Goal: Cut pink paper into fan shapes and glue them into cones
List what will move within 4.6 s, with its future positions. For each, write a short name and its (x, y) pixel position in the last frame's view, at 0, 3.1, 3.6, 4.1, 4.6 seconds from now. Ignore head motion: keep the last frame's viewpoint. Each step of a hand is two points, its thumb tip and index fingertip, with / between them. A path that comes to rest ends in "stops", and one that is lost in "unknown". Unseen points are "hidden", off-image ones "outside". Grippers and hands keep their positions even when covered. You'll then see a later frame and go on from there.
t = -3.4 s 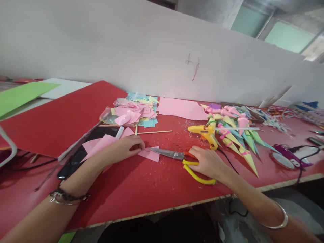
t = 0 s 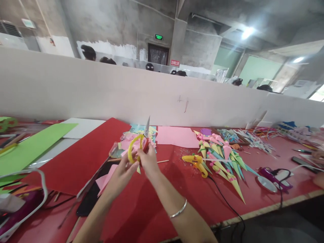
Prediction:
scissors with yellow and red handles: (143, 140) (167, 142) stops
large pink paper sheet: hidden hidden (165, 211) (167, 211) (170, 216)

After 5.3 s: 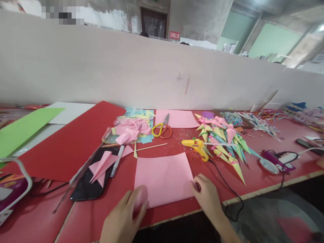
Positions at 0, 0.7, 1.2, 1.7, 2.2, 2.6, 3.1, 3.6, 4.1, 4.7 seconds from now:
large pink paper sheet: (164, 180) (164, 194) (163, 198) (162, 190) (161, 187) (161, 185) (160, 183) stops
left hand: (141, 201)/(142, 189) (130, 215)/(127, 192) unknown
right hand: (192, 181)/(195, 190) (196, 201)/(191, 194) (190, 208)/(186, 210) (191, 194)/(191, 201) (190, 190)/(195, 202) (189, 189)/(195, 201) (190, 186)/(194, 198) (191, 184)/(194, 197) stops

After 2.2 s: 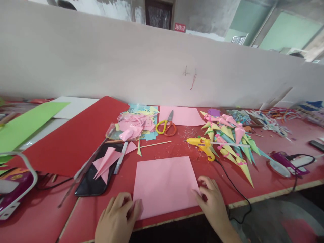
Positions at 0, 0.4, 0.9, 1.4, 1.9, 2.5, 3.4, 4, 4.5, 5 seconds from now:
large pink paper sheet: (165, 186) (165, 183) (164, 181) (164, 181) (164, 181) (166, 180) (165, 181) (164, 200) (159, 186) (161, 183)
left hand: (140, 201)/(135, 213) (141, 203)/(140, 184) (170, 202)/(170, 181) (170, 202)/(170, 180) (169, 200)/(170, 178) (159, 199)/(163, 179) (134, 202)/(130, 176) (133, 209)/(142, 194) (134, 215)/(136, 208) (135, 205)/(129, 210)
right hand: (194, 189)/(200, 202) (194, 189)/(200, 201) (194, 185)/(199, 198) (196, 184)/(199, 197) (195, 184)/(198, 196) (195, 184)/(197, 195) (193, 191)/(192, 191) (193, 208)/(187, 209) (191, 196)/(189, 201) (191, 188)/(197, 200)

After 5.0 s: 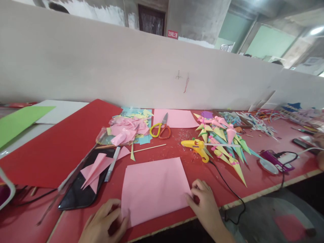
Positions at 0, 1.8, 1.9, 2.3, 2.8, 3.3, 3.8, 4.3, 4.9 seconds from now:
large pink paper sheet: (156, 190) (156, 187) (156, 187) (157, 188) (150, 198) (156, 171) (145, 184) (150, 194) (150, 206)
right hand: (187, 193)/(194, 204) (190, 189)/(187, 180) (190, 190)/(187, 181) (189, 190)/(187, 186) outside/(144, 208) (177, 168)/(169, 172) (188, 161)/(187, 146) (169, 166)/(164, 138) (172, 165)/(160, 141)

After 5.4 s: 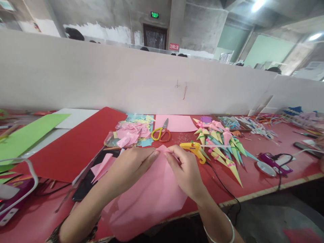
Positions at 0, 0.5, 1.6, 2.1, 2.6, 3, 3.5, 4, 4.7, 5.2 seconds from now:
large pink paper sheet: (149, 194) (155, 182) stops
left hand: (156, 152)/(143, 169) (149, 157)/(147, 166) (157, 159)/(156, 161) (159, 159)/(157, 161) (160, 161)/(158, 161) (159, 160)/(158, 162) (162, 160)/(158, 162) (169, 190)/(183, 188) outside/(147, 221) (118, 234)/(146, 225)
right hand: (167, 154)/(166, 160) (178, 153)/(176, 160) (156, 204)/(151, 185) (146, 235)/(136, 217) outside/(136, 220) (160, 222)/(155, 207) (188, 194)/(182, 188) (192, 192)/(184, 187) (187, 188)/(186, 189) (148, 217)/(152, 201)

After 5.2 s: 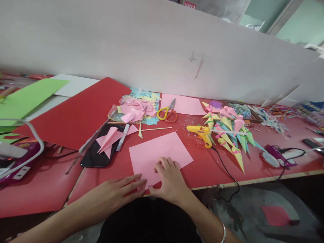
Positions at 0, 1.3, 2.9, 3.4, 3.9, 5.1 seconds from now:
large pink paper sheet: (159, 158) (159, 159) (163, 158) (166, 158) (160, 170) (153, 163)
left hand: (122, 197)/(148, 193) (117, 189)/(144, 194) (170, 146)/(161, 151) (133, 135)/(124, 140) (164, 147)/(154, 145) (155, 139)/(147, 145)
right hand: (150, 186)/(155, 174) (191, 161)/(195, 157) (170, 147)/(175, 158) (186, 145)/(190, 155) (181, 147)/(182, 155) (176, 142)/(174, 144)

